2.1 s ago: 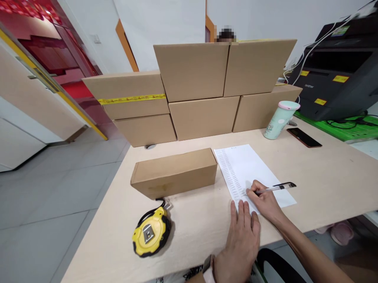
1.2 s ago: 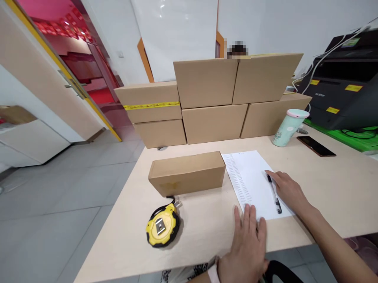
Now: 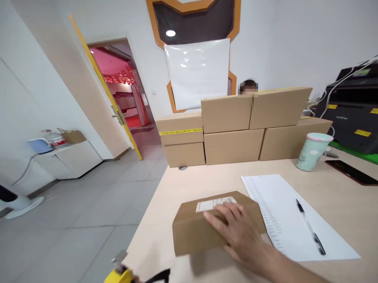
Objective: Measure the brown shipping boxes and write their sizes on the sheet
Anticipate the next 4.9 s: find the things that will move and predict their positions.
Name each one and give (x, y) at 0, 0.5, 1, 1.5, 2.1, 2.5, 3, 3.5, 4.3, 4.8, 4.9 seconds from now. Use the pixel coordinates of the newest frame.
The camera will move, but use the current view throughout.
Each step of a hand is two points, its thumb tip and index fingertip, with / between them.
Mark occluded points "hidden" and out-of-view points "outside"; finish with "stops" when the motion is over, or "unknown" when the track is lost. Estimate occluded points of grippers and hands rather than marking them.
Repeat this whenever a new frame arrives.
small brown shipping box with white label: (216, 222) (219, 230) stops
yellow and black tape measure: (197, 265) outside outside (143, 243) (142, 230) (140, 235) (137, 243) stops
right hand: (222, 230)/(206, 211) (242, 245)/(233, 239) outside (265, 209)/(262, 203) (253, 215)/(249, 209) (251, 214)/(247, 210) stops

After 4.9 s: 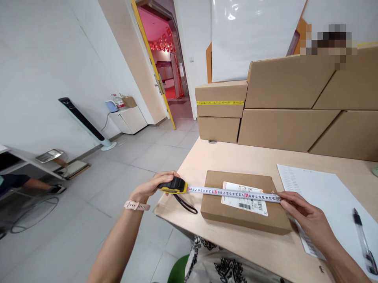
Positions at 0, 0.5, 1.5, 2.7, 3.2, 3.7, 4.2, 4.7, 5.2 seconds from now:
small brown shipping box with white label: (244, 202) (244, 202) (244, 202) (244, 202) (244, 202) (244, 202) (244, 202) (244, 202) (231, 180)
yellow and black tape measure: (174, 186) (222, 274) (229, 244) (228, 239) (229, 240) (229, 240) (213, 235) (201, 208) (189, 175)
left hand: (174, 178)/(180, 182) outside/(239, 246) (220, 233)/(238, 217) (221, 223)/(237, 212) (222, 225)/(237, 213) (222, 225)/(237, 213) (201, 231)/(214, 203) (195, 200)/(201, 183) (186, 172)/(196, 155)
right hand: (282, 202)/(277, 197) (303, 176)/(291, 169) (249, 203)/(249, 180) (244, 164)/(237, 166) (245, 165)/(236, 166) (245, 165)/(237, 167) (263, 169)/(256, 157) (277, 219)/(277, 192) (248, 224)/(241, 203)

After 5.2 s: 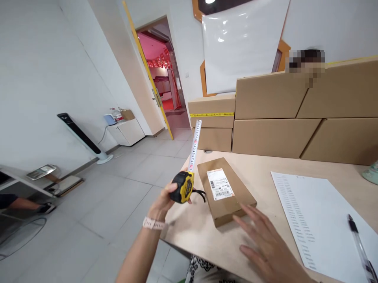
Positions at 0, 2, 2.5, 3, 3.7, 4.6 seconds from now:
small brown shipping box with white label: (224, 190) (240, 179) stops
yellow and black tape measure: (182, 187) hidden (240, 244) (245, 238) (247, 218) (250, 223)
right hand: (243, 238)/(234, 215) (260, 154)/(250, 156) (249, 152)/(240, 161) (250, 152)/(241, 160) (251, 157)/(242, 167) (252, 160)/(242, 169)

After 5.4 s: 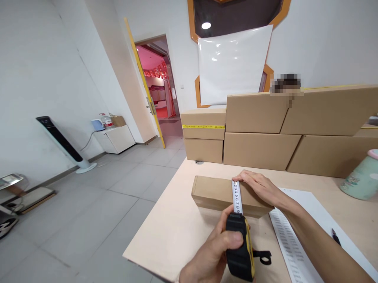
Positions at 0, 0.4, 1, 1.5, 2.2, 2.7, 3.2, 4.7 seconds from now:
small brown shipping box with white label: (232, 196) (230, 195) (224, 207) stops
yellow and black tape measure: (240, 245) (231, 254) (197, 262) (221, 269) outside outside hidden (214, 256)
black and clear pen: (336, 237) (336, 237) (336, 237) (345, 258) outside outside (357, 273) (359, 263)
left hand: (241, 239)/(241, 207) (231, 263)/(234, 216) (186, 269)/(199, 218) outside/(207, 227) outside/(223, 232) outside/(227, 243) unknown
right hand: (241, 174)/(232, 183) (239, 177)/(231, 180) (226, 229)/(226, 212) (324, 236)/(336, 239) (335, 263)/(331, 255) outside/(246, 270) (343, 254)/(313, 239) (306, 248)/(318, 264)

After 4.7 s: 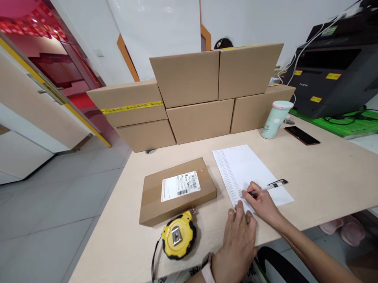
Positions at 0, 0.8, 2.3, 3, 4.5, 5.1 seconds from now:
yellow and black tape measure: (179, 237) (179, 237) (179, 237) (179, 237) (179, 237) (179, 249)
black and clear pen: (267, 187) (266, 188) (267, 187) (269, 187) (255, 198) (241, 182)
left hand: (256, 243)/(250, 214) (257, 244)/(250, 213) (257, 242)/(249, 213) (256, 239)/(249, 212) (241, 261)/(235, 227) (187, 272)/(174, 227)
right hand: (243, 190)/(250, 197) (243, 191)/(250, 197) (245, 190)/(251, 197) (245, 190)/(252, 197) (251, 186)/(243, 183) (210, 228)/(199, 220)

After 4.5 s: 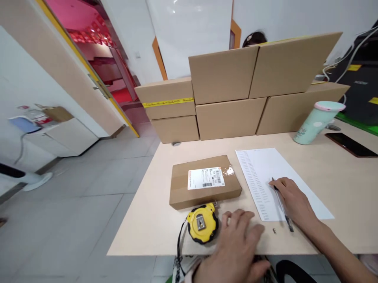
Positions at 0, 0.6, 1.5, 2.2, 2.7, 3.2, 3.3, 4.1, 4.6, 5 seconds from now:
yellow and black tape measure: (203, 223) (203, 233) (156, 186) (154, 181) (151, 189) (152, 186) stops
black and clear pen: (282, 204) (267, 185) stops
left hand: (265, 261)/(261, 227) (209, 255)/(199, 214) (148, 182)/(151, 185) (138, 174)/(144, 184) (136, 182)/(143, 190) (141, 179)/(147, 183) stops
right hand: (278, 191)/(269, 186) (235, 221)/(224, 211) (238, 171)/(236, 166) (231, 173)/(230, 170) (232, 174)/(231, 170) (233, 174)/(232, 170) (233, 174)/(232, 170) (233, 171)/(232, 167) stops

